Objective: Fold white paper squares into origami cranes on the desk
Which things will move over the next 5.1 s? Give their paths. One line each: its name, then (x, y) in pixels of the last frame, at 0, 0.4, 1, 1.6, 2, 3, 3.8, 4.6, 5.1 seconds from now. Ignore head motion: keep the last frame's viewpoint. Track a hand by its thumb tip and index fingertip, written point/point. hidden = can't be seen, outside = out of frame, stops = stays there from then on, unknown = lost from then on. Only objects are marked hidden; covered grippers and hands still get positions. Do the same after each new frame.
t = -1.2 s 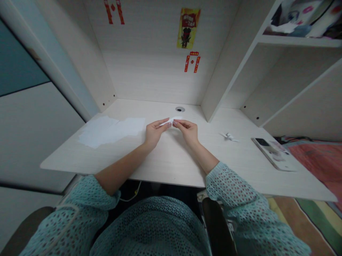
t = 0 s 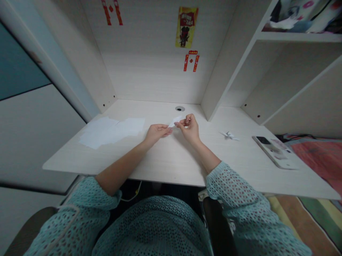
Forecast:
left hand: (173, 129)/(171, 129) (172, 129)/(172, 131) (171, 128)/(170, 130) (172, 131)/(171, 134) (172, 131)/(170, 135) (169, 124)/(169, 127) (167, 124)/(168, 126) (170, 127)/(170, 124) (170, 126)/(169, 125)
right hand: (177, 123)/(186, 122) (178, 122)/(188, 122) (175, 123)/(178, 120) (172, 125)/(173, 131) (173, 124)/(171, 129) (168, 130)/(170, 136) (171, 126)/(170, 125) stops

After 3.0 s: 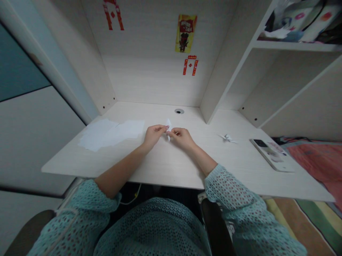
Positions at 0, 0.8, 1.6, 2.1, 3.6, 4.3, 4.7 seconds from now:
right hand: (168, 133)/(170, 139) (171, 129)/(170, 128) (174, 129)/(170, 125) (173, 129)/(170, 127) (172, 127)/(171, 127) (173, 129)/(171, 128) (169, 132)/(169, 127)

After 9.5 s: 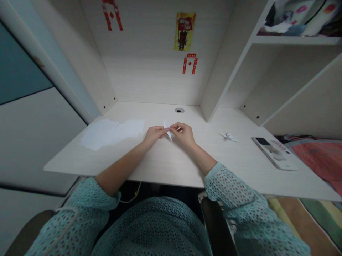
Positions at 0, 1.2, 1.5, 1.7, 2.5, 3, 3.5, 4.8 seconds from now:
left hand: (170, 129)/(167, 133) (164, 124)/(165, 128) (163, 122)/(166, 125) (164, 122)/(166, 126) (167, 125)/(166, 131) stops
right hand: (170, 128)/(169, 129) (167, 128)/(165, 135) (168, 130)/(166, 131) (167, 133)/(167, 127) (166, 132)/(167, 130) stops

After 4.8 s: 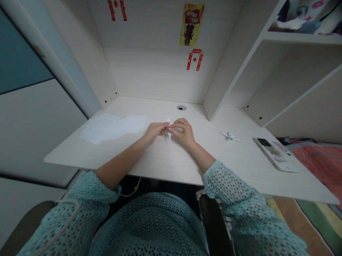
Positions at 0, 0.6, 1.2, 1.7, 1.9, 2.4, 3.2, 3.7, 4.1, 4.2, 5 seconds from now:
partly folded white paper crane: (169, 129) (170, 129) (168, 126) (169, 128) (169, 128) (168, 126) (169, 127) (169, 128) (167, 123) (168, 123) (169, 130)

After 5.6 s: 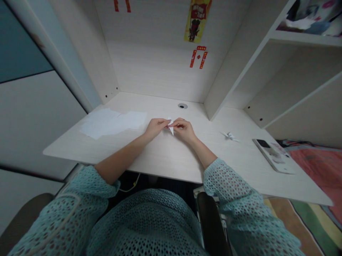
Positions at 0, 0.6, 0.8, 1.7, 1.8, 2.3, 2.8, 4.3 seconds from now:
partly folded white paper crane: (171, 127) (170, 126) (170, 123) (170, 120) stops
right hand: (172, 127)/(169, 127) (170, 129)/(168, 127) (170, 128)/(169, 127) (172, 123)/(172, 121) (172, 123)/(173, 121) (171, 123)/(173, 122) (174, 120)/(172, 120) (171, 123)/(172, 120)

